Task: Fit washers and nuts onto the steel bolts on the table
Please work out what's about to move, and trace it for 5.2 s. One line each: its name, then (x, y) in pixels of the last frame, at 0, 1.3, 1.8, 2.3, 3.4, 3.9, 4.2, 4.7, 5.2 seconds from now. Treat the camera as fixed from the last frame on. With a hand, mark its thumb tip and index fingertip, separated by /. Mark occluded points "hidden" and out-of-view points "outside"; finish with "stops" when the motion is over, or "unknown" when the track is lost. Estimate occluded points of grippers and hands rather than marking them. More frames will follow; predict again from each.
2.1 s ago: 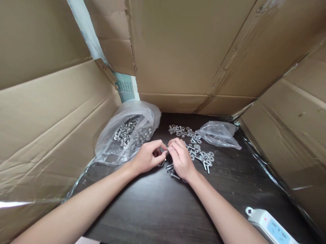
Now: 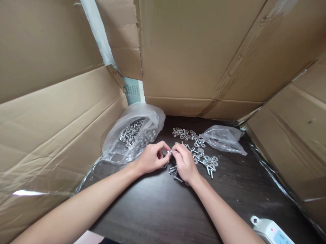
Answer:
left hand: (169, 155)/(170, 153) (170, 154)/(172, 150) (169, 155)/(170, 154) (169, 155)/(169, 154) (171, 153)/(171, 151) (172, 154)/(172, 152) (171, 153)/(172, 150) (172, 154)/(174, 148) (172, 154)/(174, 148)

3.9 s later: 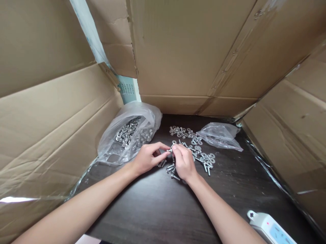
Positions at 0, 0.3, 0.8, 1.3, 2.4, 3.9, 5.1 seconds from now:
right hand: (174, 146)/(176, 157) (173, 148)/(173, 153) (171, 146)/(173, 155) (172, 145)/(172, 154) (171, 147)/(172, 155) (172, 148)/(175, 157) (171, 147)/(170, 153)

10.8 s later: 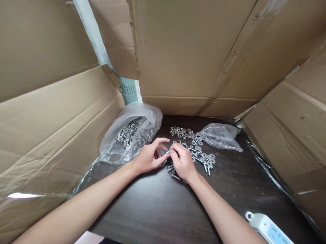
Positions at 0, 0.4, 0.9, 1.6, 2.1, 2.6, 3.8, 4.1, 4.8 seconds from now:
left hand: (169, 156)/(169, 142) (169, 156)/(169, 141) (169, 156)/(170, 140) (169, 156)/(170, 140) (169, 157)/(171, 141) (169, 156)/(170, 140) (169, 155)/(167, 153) stops

